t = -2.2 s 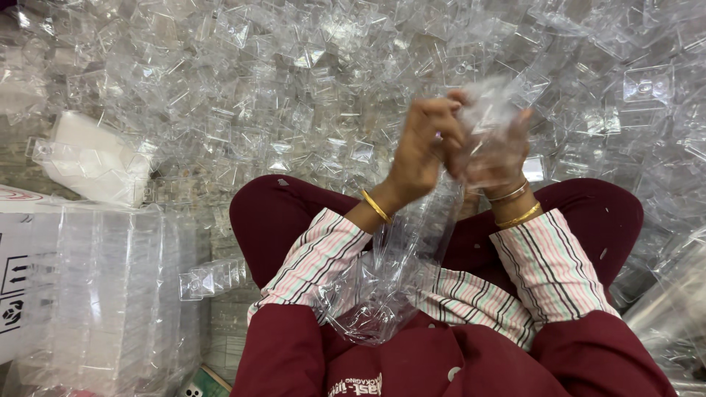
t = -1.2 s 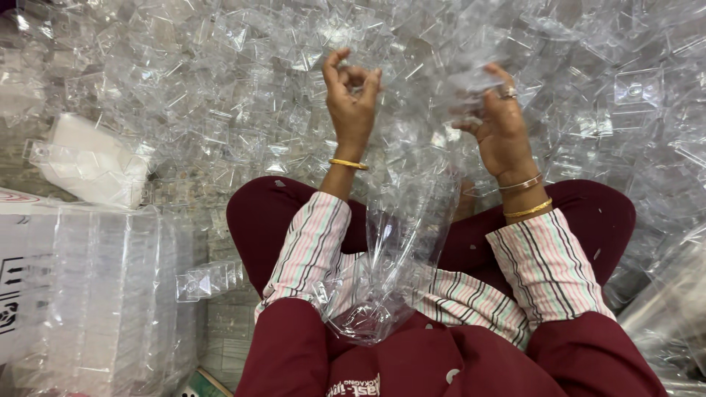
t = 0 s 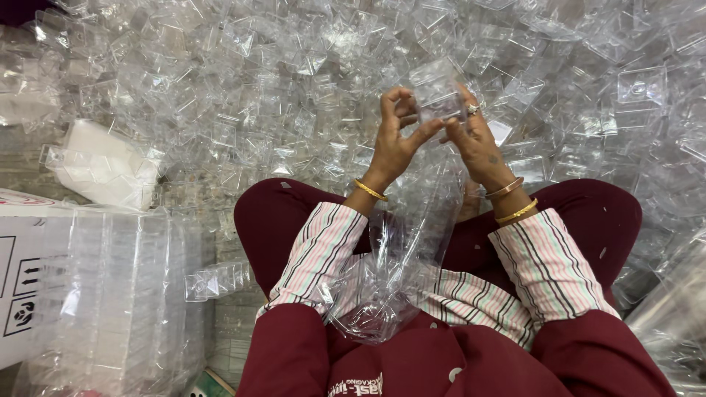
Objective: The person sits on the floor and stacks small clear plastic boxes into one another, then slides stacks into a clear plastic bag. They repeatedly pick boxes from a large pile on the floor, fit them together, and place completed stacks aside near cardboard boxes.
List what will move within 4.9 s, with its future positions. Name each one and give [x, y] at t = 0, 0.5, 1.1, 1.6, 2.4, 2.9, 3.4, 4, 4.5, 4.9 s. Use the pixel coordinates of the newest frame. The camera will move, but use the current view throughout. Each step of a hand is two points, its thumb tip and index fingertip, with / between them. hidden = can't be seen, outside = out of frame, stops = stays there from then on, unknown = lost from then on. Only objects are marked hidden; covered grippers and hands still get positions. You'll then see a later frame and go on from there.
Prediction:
stack of clear plastic boxes: [439, 97] [440, 111] [511, 86] [468, 92] [434, 114] [432, 109] [497, 79] [470, 79] [434, 110] [421, 109]
small clear plastic box: hidden hidden hidden [395, 68] [413, 90] [417, 79] hidden hidden hidden hidden
left hand: [434, 122]/[409, 91] [416, 107]/[414, 99] [419, 83]/[408, 53] [389, 57]/[396, 56] [410, 99]/[406, 90] [417, 98]/[399, 63] [412, 101]/[391, 61] [415, 96]/[396, 57] [416, 108]/[406, 60] [420, 108]/[376, 72]
right hand: [449, 120]/[453, 85] [457, 116]/[431, 107] [561, 79]/[517, 63] [491, 98]/[474, 64] [426, 128]/[444, 78] [442, 121]/[449, 77] [503, 95]/[502, 56] [468, 103]/[481, 67] [430, 135]/[451, 77] [419, 140]/[441, 90]

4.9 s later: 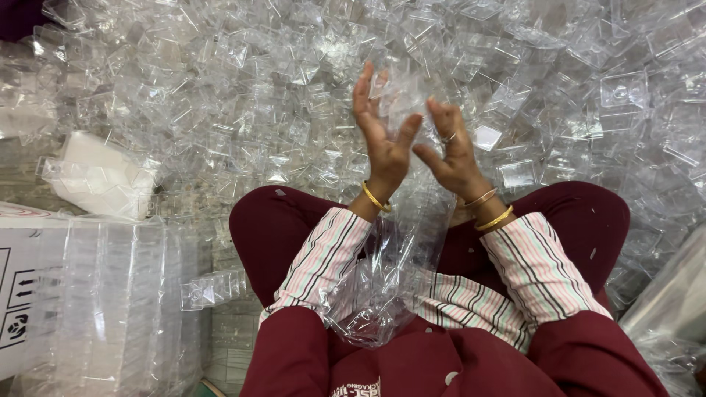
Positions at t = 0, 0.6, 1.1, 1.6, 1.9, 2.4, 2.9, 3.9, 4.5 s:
stack of clear plastic boxes: [414, 116] [411, 119] [402, 120] [410, 127] [409, 134] [433, 118] [491, 101] [449, 101] [445, 92]
left hand: [413, 115]/[369, 81] [373, 103]/[373, 92] [361, 104]/[362, 94] [379, 103]/[389, 86] [383, 101]/[389, 91] [426, 118]/[403, 76] [452, 161]/[446, 136] [436, 144]/[431, 136] [387, 133]/[371, 110]
right hand: [413, 146]/[433, 97] [407, 142]/[417, 111] [396, 145]/[400, 121] [437, 144]/[420, 109] [438, 142]/[407, 125] [463, 113]/[427, 109] [507, 105]/[472, 89] [481, 101]/[451, 82] [467, 104]/[470, 65]

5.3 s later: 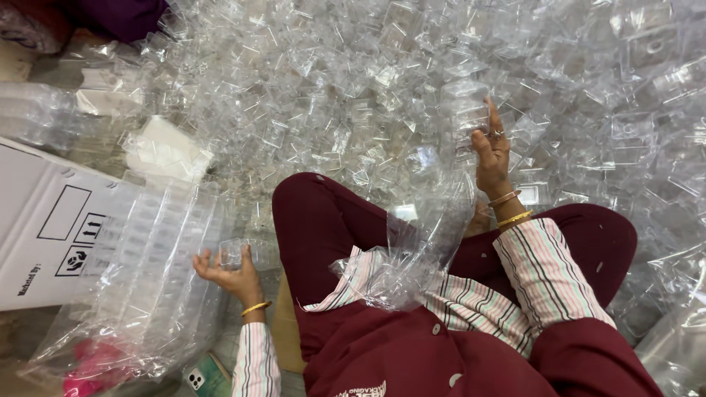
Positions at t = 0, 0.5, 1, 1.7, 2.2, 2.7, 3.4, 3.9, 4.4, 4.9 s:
stack of clear plastic boxes: [466, 119] [452, 115] [388, 184] [384, 198] [400, 210] [334, 226] [344, 253] [337, 224] [394, 246] [408, 227]
stack of clear plastic boxes: [245, 255] [252, 248] [261, 190] [299, 206] [338, 243] [294, 253] [296, 274] [260, 267] [310, 244] [333, 266]
clear plastic bag: [417, 243] [417, 243] [417, 243] [417, 243] [417, 243] [417, 243] [367, 218] [382, 222] [362, 248] [382, 251]
left hand: [250, 246]/[199, 250] [274, 242]/[228, 244] [285, 203]/[296, 196] [267, 232]/[246, 190] [339, 268]/[316, 226] [296, 264]/[275, 233] [283, 306]/[271, 260] [250, 308]/[228, 261] [288, 274]/[267, 216] [304, 274]/[308, 254]
right hand: [473, 134]/[488, 99] [463, 141]/[477, 107] [402, 207]/[404, 174] [398, 220]/[393, 200] [391, 277]/[356, 266] [395, 283]/[372, 279] [423, 221]/[368, 188] [329, 264]/[284, 239] [306, 290]/[247, 268] [301, 270]/[260, 237]

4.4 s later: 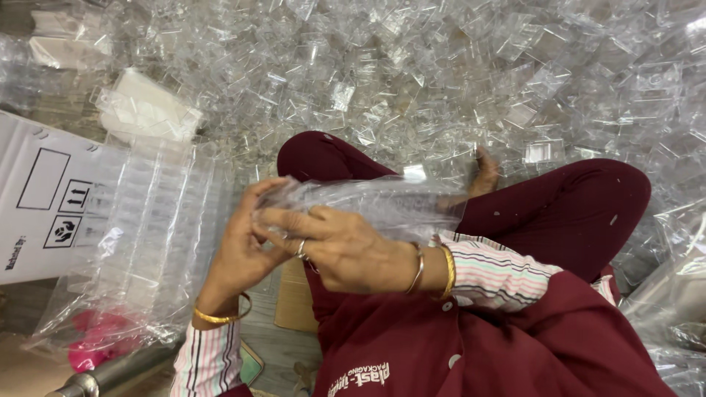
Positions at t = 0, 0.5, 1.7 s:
stack of clear plastic boxes: [403, 207] [413, 188] [418, 213]
stack of clear plastic boxes: [314, 207] [336, 229] [354, 257]
clear plastic bag: [370, 210] [385, 213] [381, 235]
left hand: [297, 237]/[272, 178] [309, 238]/[311, 218] [290, 114]/[276, 114]
right hand: [317, 253]/[259, 233] [311, 233]/[269, 200] [434, 138]/[430, 123]

